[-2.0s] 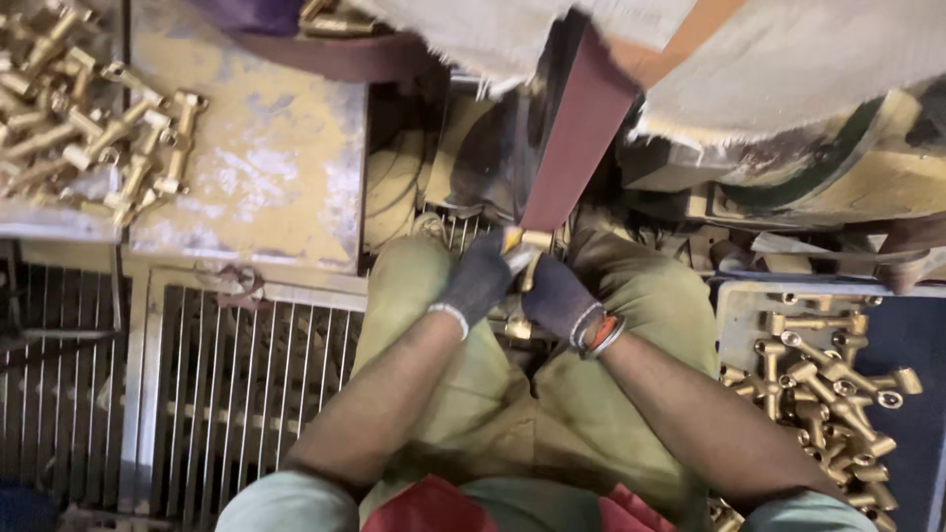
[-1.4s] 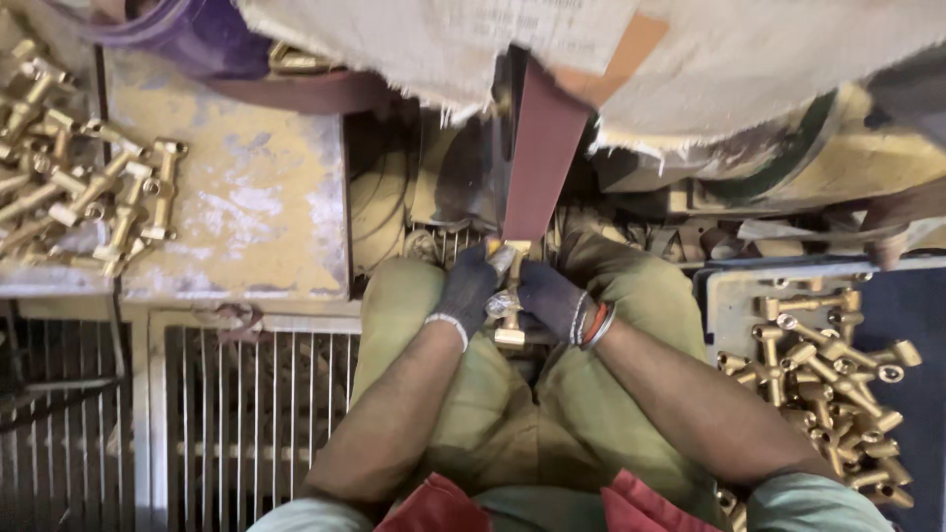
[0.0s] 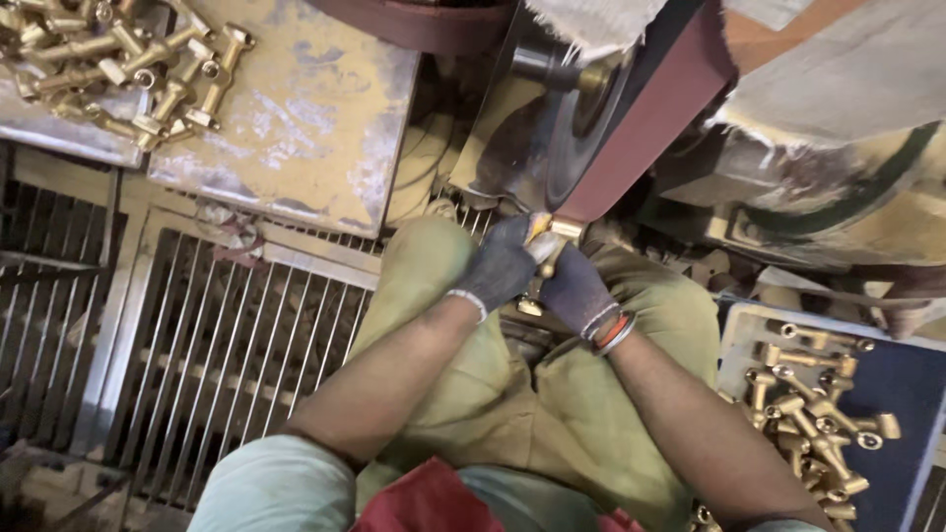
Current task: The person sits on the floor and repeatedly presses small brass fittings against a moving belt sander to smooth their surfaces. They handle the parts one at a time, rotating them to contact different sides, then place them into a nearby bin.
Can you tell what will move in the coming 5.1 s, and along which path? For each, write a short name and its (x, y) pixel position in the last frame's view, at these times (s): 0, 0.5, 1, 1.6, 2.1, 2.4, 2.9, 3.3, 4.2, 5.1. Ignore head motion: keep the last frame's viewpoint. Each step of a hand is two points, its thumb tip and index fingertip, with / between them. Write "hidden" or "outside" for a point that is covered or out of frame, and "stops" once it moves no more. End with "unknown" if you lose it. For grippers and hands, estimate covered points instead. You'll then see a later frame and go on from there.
brass fitting: (548, 266) (568, 291) (690, 318) (607, 232) (605, 239) (667, 296) (615, 231) (613, 225) (591, 356) (529, 261)
left hand: (548, 242)/(547, 228) (561, 280)/(576, 260) (604, 343)/(615, 292) (568, 234)/(571, 231) (575, 230)/(582, 223) (592, 339)/(590, 293) (573, 253)/(572, 246) (570, 223)/(570, 224) (584, 347)/(601, 315) (559, 232)/(559, 235)
right hand: (538, 278)/(525, 257) (545, 335)/(541, 308) (696, 354)/(660, 313) (614, 200)/(596, 213) (616, 212)/(603, 213) (699, 307)/(646, 295) (632, 202)/(606, 230) (626, 190)/(603, 207) (558, 417)/(564, 377) (544, 285)/(540, 273)

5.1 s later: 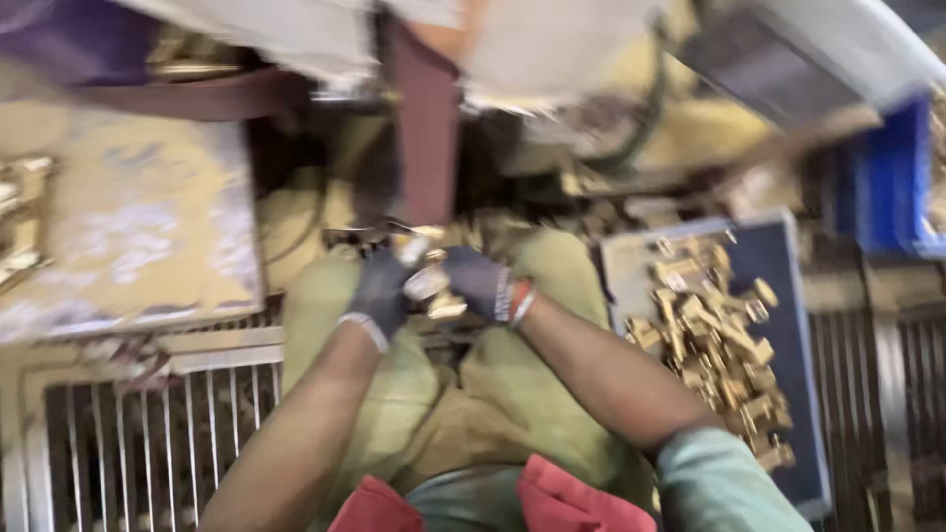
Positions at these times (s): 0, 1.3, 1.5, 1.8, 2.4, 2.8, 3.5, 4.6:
brass fitting: (435, 272) (81, 143) stops
brass fitting: (690, 266) (796, 255) (718, 319) (526, 399) (426, 280) (437, 281) (433, 269) (425, 280)
left hand: (423, 238)/(428, 241) (307, 278)/(299, 264) (384, 313)/(370, 282) (520, 375)/(526, 323) (421, 252)/(426, 241) (438, 245)/(439, 239) (426, 237)/(436, 236) (413, 243)/(421, 242)
right hand: (422, 292)/(421, 282) (800, 259)/(794, 244) (689, 352)/(681, 293) (505, 438)/(495, 380) (418, 312)/(415, 287) (429, 303)/(427, 286) (412, 285)/(401, 269) (417, 293)/(410, 285)

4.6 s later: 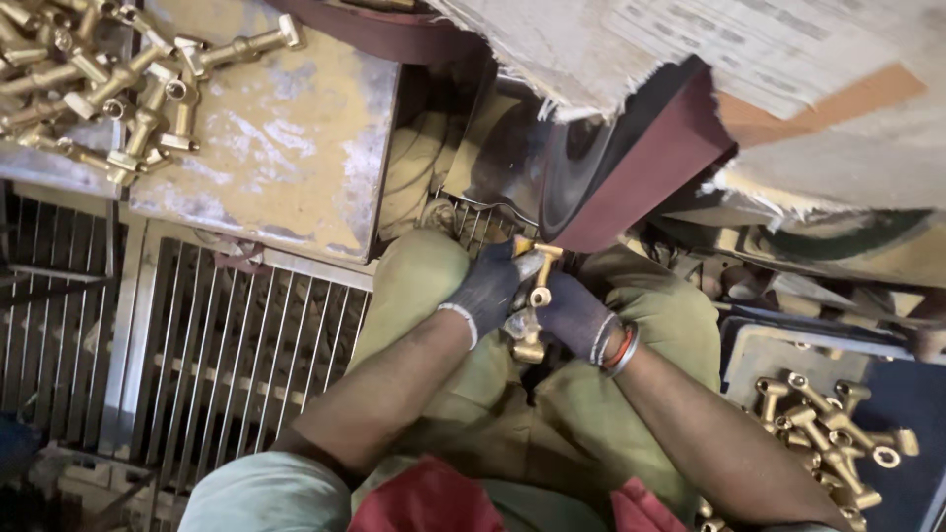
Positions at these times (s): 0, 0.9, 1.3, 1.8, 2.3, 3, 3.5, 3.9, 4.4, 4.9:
brass fitting: (540, 299) (579, 390) (552, 304) (542, 298) (551, 291) (553, 292) (550, 280) (542, 275) (579, 431) (636, 293)
left hand: (537, 256)/(545, 256) (591, 404)/(595, 356) (551, 277)/(560, 262) (539, 248)/(544, 249) (553, 269)/(550, 252) (553, 249)/(555, 244) (545, 263)/(543, 242) (533, 238)/(539, 240) (558, 461)/(599, 405) (574, 313)/(577, 277)
right hand: (530, 311)/(523, 298) (563, 427)/(551, 376) (536, 323)/(533, 298) (529, 313)/(521, 296) (546, 302)/(534, 277) (541, 302)/(536, 281) (528, 304)/(527, 285) (531, 301)/(523, 286) (574, 460)/(573, 425) (616, 283)/(596, 285)

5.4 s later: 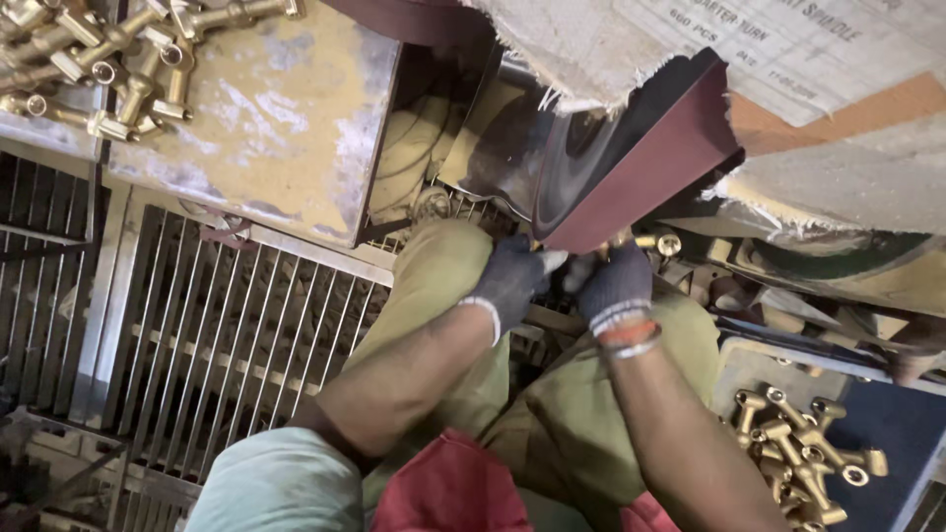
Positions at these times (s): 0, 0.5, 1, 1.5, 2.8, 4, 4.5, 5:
brass fitting: (609, 241) (618, 295) (656, 326) (603, 241) (585, 330) (549, 300) (538, 270) (545, 289)
left hand: (561, 254)/(564, 251) (562, 305)/(564, 277) (577, 332)/(584, 321) (561, 247)/(561, 248) (580, 333)/(601, 297) (560, 280)/(571, 263) (538, 235)/(543, 241) (557, 253)/(562, 245)
right hand: (613, 226)/(595, 238) (618, 303)/(601, 291) (618, 327)/(627, 305) (621, 204)/(596, 222) (558, 335)/(566, 312) (537, 306)/(538, 288) (535, 291)/(526, 278) (533, 293)/(530, 262)

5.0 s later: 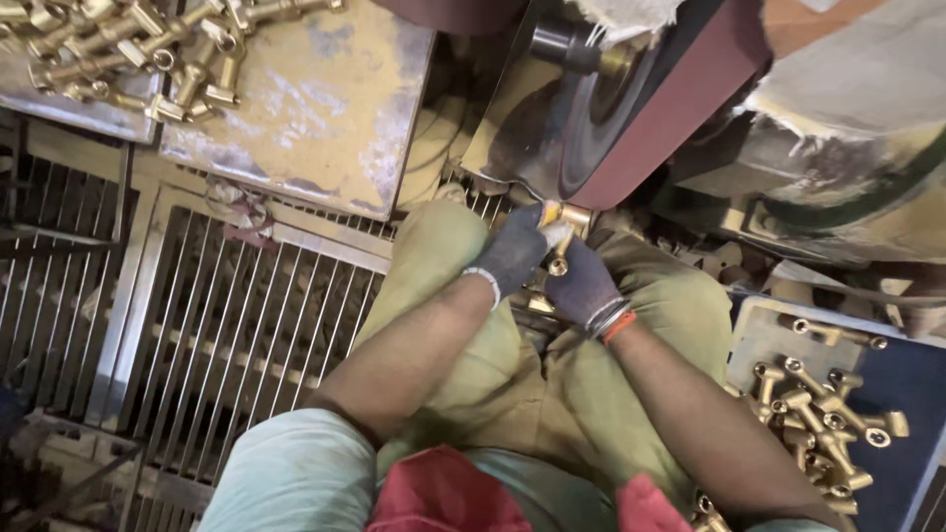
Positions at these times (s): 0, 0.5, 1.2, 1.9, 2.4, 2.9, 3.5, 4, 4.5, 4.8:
brass fitting: (559, 263) (561, 258) (598, 317) (573, 243) (566, 245) (557, 248) (556, 256) (559, 257) (564, 255) (597, 320)
left hand: (569, 227)/(574, 220) (562, 225)/(570, 223) (598, 294)/(610, 251) (574, 223)/(577, 209) (566, 213)/(569, 220) (562, 226)/(555, 207) (550, 212)/(555, 214) (564, 222)/(568, 213) (565, 215)/(565, 211) (586, 313)/(602, 276)
right hand: (547, 268)/(543, 238) (535, 265)/(531, 239) (582, 334)/(566, 318) (556, 261)/(541, 233) (553, 258)/(545, 244) (555, 261)/(555, 244) (559, 263)/(547, 251) (552, 265)/(549, 242) (544, 264)/(540, 249) (579, 352)/(576, 321)

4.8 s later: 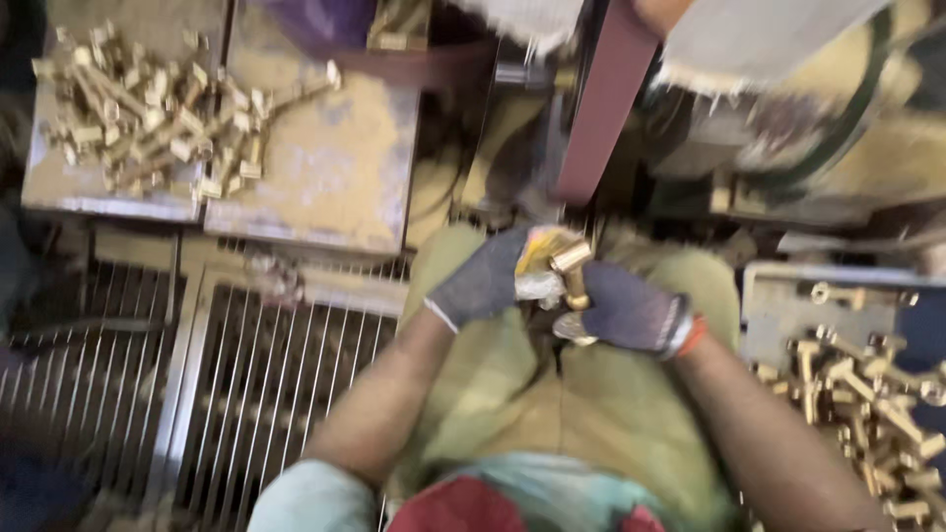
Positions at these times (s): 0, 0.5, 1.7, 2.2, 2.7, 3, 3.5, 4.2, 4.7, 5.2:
brass fitting: (575, 290) (639, 256) (604, 193) (647, 237) (581, 178) (584, 177) (621, 214) (541, 258) (265, 111) (259, 55)
left hand: (557, 281)/(571, 246) (564, 279)/(571, 230) (555, 213)/(555, 192) (564, 237)/(578, 236) (549, 198)/(551, 201) (547, 196)/(549, 189) (559, 267)/(549, 220) (539, 292)/(544, 235) (278, 132)/(271, 128) (420, 204)/(418, 187)
right hand: (564, 325)/(560, 296) (646, 266)/(613, 239) (611, 185)/(590, 194) (626, 238)/(613, 223) (597, 154)/(579, 172) (603, 155)/(583, 172) (659, 196)/(612, 211) (527, 291)/(526, 260) (646, 185)/(654, 144) (576, 204)/(578, 180)

